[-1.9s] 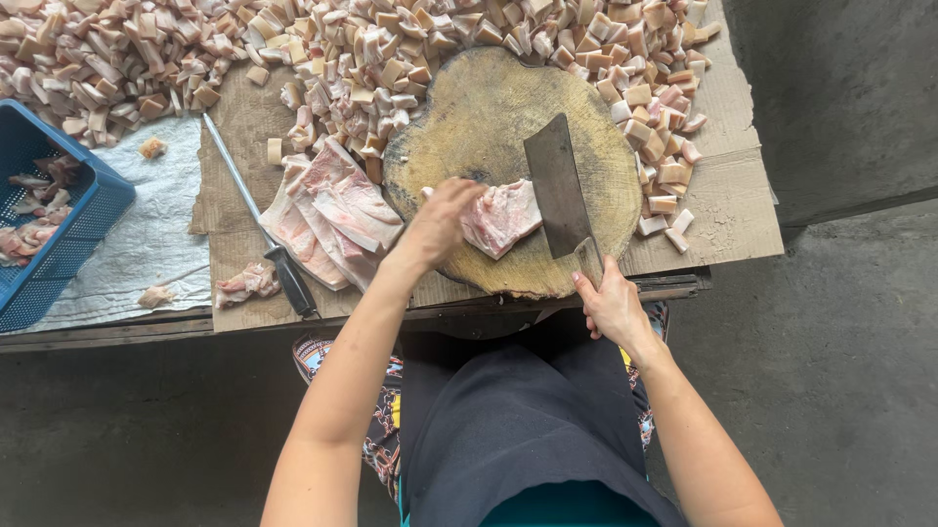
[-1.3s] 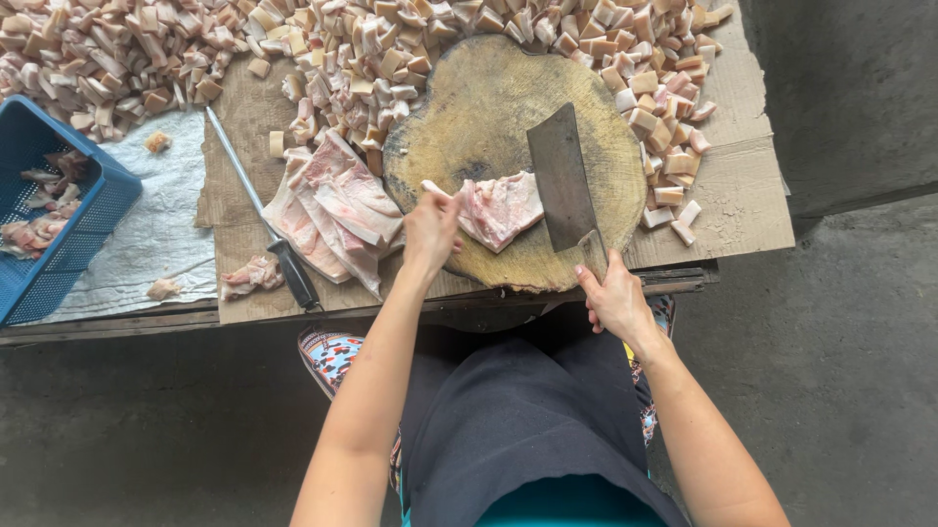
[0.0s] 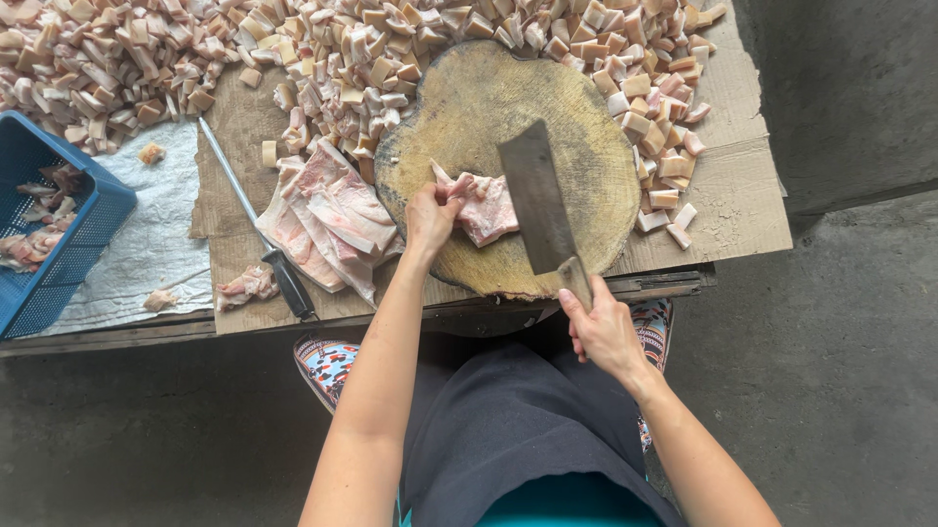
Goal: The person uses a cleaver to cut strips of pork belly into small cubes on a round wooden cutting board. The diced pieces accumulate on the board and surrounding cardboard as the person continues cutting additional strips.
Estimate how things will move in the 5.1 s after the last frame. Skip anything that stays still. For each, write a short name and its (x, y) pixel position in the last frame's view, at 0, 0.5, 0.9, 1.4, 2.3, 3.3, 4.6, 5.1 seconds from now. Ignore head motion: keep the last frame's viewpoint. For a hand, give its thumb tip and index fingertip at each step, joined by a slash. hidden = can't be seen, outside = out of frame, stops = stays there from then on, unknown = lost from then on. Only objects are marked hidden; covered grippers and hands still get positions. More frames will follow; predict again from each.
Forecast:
cleaver with wooden handle: (541, 208) (494, 220) (479, 186) (464, 159) (506, 227) (494, 227) (449, 176) (525, 168)
slab of pork belly: (487, 208) (511, 203) (513, 201) (508, 201) (530, 196) (518, 192) (494, 191) (463, 210)
left hand: (462, 200)/(451, 195) (457, 203)/(448, 202) (455, 203)/(446, 200) (451, 209)/(447, 206) (456, 223)/(450, 218) (457, 230)/(445, 212) (441, 234)/(439, 204) (423, 219)/(413, 209)
right hand: (562, 291)/(570, 284) (528, 296)/(546, 286) (514, 263)/(530, 263) (493, 230)/(514, 230) (536, 307)/(542, 299) (531, 303)/(544, 285) (483, 249)/(490, 239) (555, 269)/(569, 252)

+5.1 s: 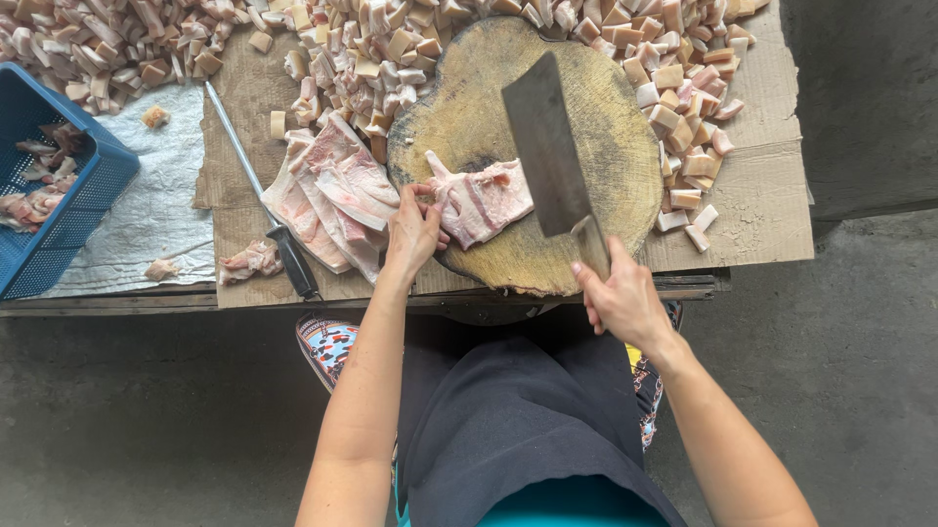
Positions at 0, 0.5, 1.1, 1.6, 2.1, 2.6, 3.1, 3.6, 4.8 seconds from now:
cleaver with wooden handle: (551, 155) (491, 224) (498, 217) (484, 226) (426, 173) (431, 170) (444, 184) (496, 155) (615, 182)
slab of pork belly: (485, 201) (513, 189) (528, 183) (510, 194) (493, 194) (441, 202) (441, 202) (441, 202) (557, 221)
ragged pink pork trimming: hidden hidden hidden hidden (426, 207) (354, 259) (268, 278) hidden (253, 254)
left hand: (438, 203)/(428, 191) (435, 204)/(423, 206) (452, 200)/(434, 182) (439, 212)/(410, 186) (436, 215)/(411, 194) (318, 258)/(336, 241) (240, 273)/(235, 260) (251, 207)/(239, 193) (516, 224)/(530, 213)
right hand: (576, 265)/(590, 247) (532, 303)/(547, 282) (536, 299)/(552, 288) (530, 304)/(549, 294) (474, 247)/(493, 228) (475, 246)/(491, 230) (484, 265)/(507, 249) (523, 256)/(540, 255) (611, 275)/(637, 263)

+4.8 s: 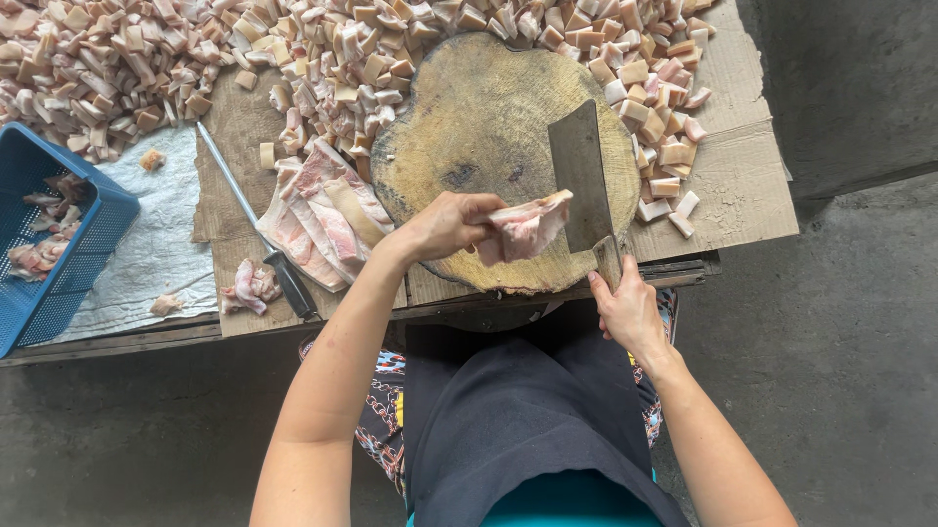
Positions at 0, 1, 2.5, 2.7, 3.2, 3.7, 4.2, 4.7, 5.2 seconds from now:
cleaver with wooden handle: (583, 186) (480, 223) (439, 148) (449, 134) (455, 228) (595, 202) (602, 202) stops
slab of pork belly: (525, 227) (504, 229) (483, 232) (489, 223) (507, 220) (507, 220) (501, 226) (472, 200) (483, 196)
narrow pork belly strip: hidden hidden hidden (479, 232) (446, 232) (339, 221) stops
left hand: (491, 234)/(505, 222) (426, 208)/(424, 204) (453, 226)/(435, 211) (446, 226)/(435, 211) (417, 245)/(413, 223) (470, 201)/(450, 174) (470, 203)/(472, 198) (446, 221)/(447, 205) (484, 192)/(476, 196)
right hand: (589, 275)/(613, 262) (525, 303)/(547, 296) (487, 231)/(507, 220) (507, 260)/(528, 248) (500, 301)/(521, 287) (598, 287)/(617, 290) stops

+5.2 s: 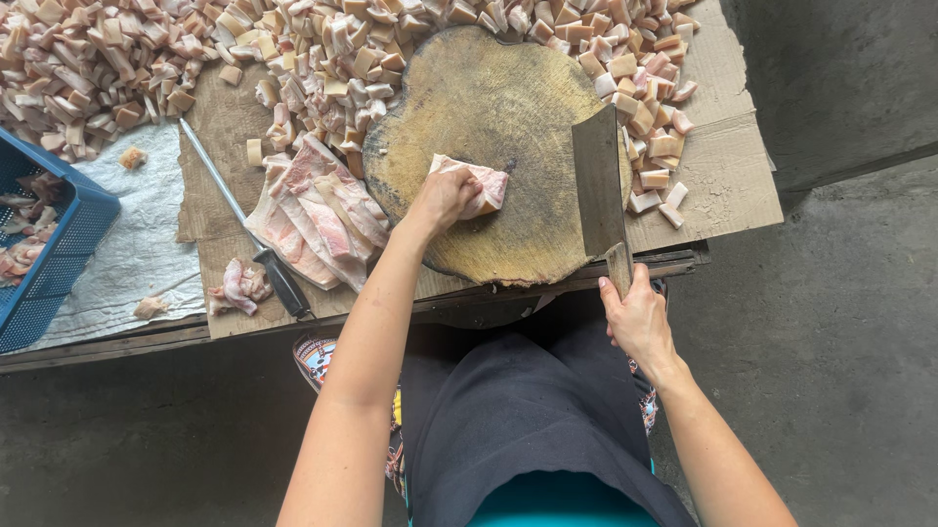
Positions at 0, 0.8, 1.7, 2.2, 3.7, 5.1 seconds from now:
cleaver with wooden handle: (599, 190) (598, 188) (485, 184) (583, 109) (448, 127) (509, 218)
slab of pork belly: (478, 187) (506, 225) (470, 227) (448, 224) (472, 229) (461, 206)
left hand: (478, 183)/(471, 187) (472, 192)/(447, 200) (445, 223)/(436, 213) (413, 230)/(403, 221) (440, 225)/(440, 211) (391, 218)/(394, 208)
right hand: (602, 277)/(617, 284) (599, 277)/(617, 282) (530, 277)/(548, 267) (582, 268)/(597, 271) (487, 207)/(504, 198) (544, 299)/(559, 293)

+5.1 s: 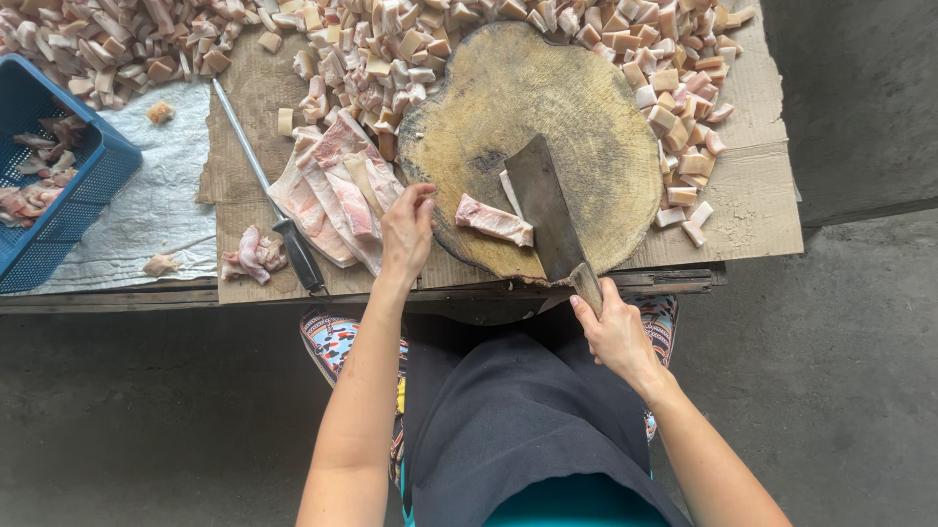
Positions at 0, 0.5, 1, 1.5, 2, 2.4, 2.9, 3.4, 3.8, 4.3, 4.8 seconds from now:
cleaver with wooden handle: (548, 215) (551, 215) (569, 219) (545, 103) (511, 184) (608, 171) (558, 196) (650, 108) (565, 190) (676, 163) (654, 181)
thick pork belly strip: (494, 221) (499, 224) (499, 217) (463, 216) (450, 224) (550, 206) (535, 230) (533, 227) (527, 229) (557, 184) hidden
left hand: (428, 202)/(431, 193) (467, 218)/(471, 212) (468, 192)/(451, 175) (438, 230)/(431, 226) (435, 229)/(428, 220) (525, 214)/(520, 207) (520, 224)/(513, 222) (519, 224)/(512, 226) (508, 220)/(511, 219) (588, 223)/(562, 168) (541, 140)/(532, 151)
right hand: (575, 298)/(588, 294) (572, 298)/(587, 296) (573, 308)/(585, 303) (571, 258)/(586, 245) (552, 260)/(568, 248) (622, 257)/(638, 254) (576, 268)/(600, 257) (611, 255)/(630, 246) (594, 266)/(595, 267) (656, 254)/(662, 264) (643, 263)/(656, 272)

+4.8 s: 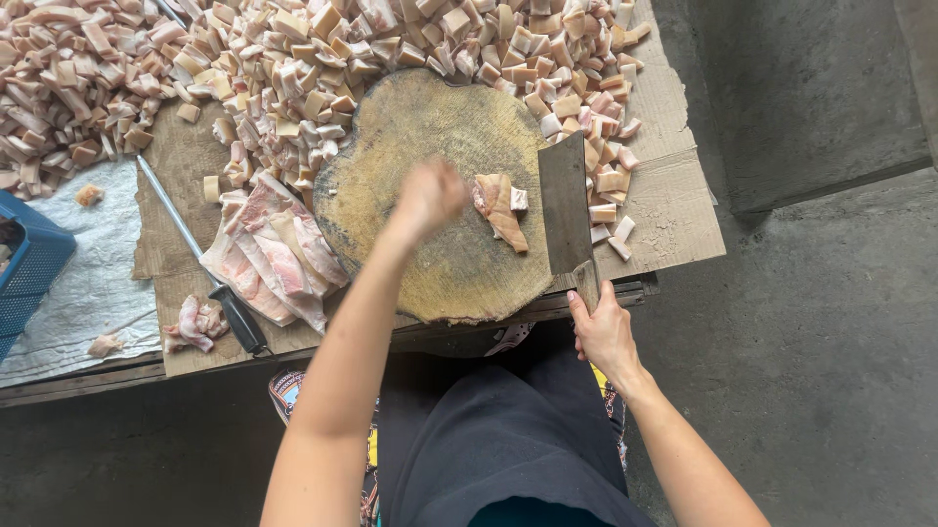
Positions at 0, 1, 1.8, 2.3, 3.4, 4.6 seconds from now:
cleaver with wooden handle: (567, 211) (568, 205) (547, 134) (520, 150) (451, 234) (467, 273)
slab of pork belly: (500, 209) (500, 209) (468, 261) (452, 266) (436, 272) (425, 274)
left hand: (456, 184)/(452, 194) (437, 217)/(423, 219) (450, 255)/(447, 245) (442, 258)/(439, 245) (440, 261)/(430, 255) (437, 265)/(439, 256)
right hand: (568, 293)/(586, 297) (567, 290)/(591, 284) (546, 283)/(564, 270) (556, 271)/(567, 265) (491, 321)/(511, 305) (503, 355)/(521, 342)

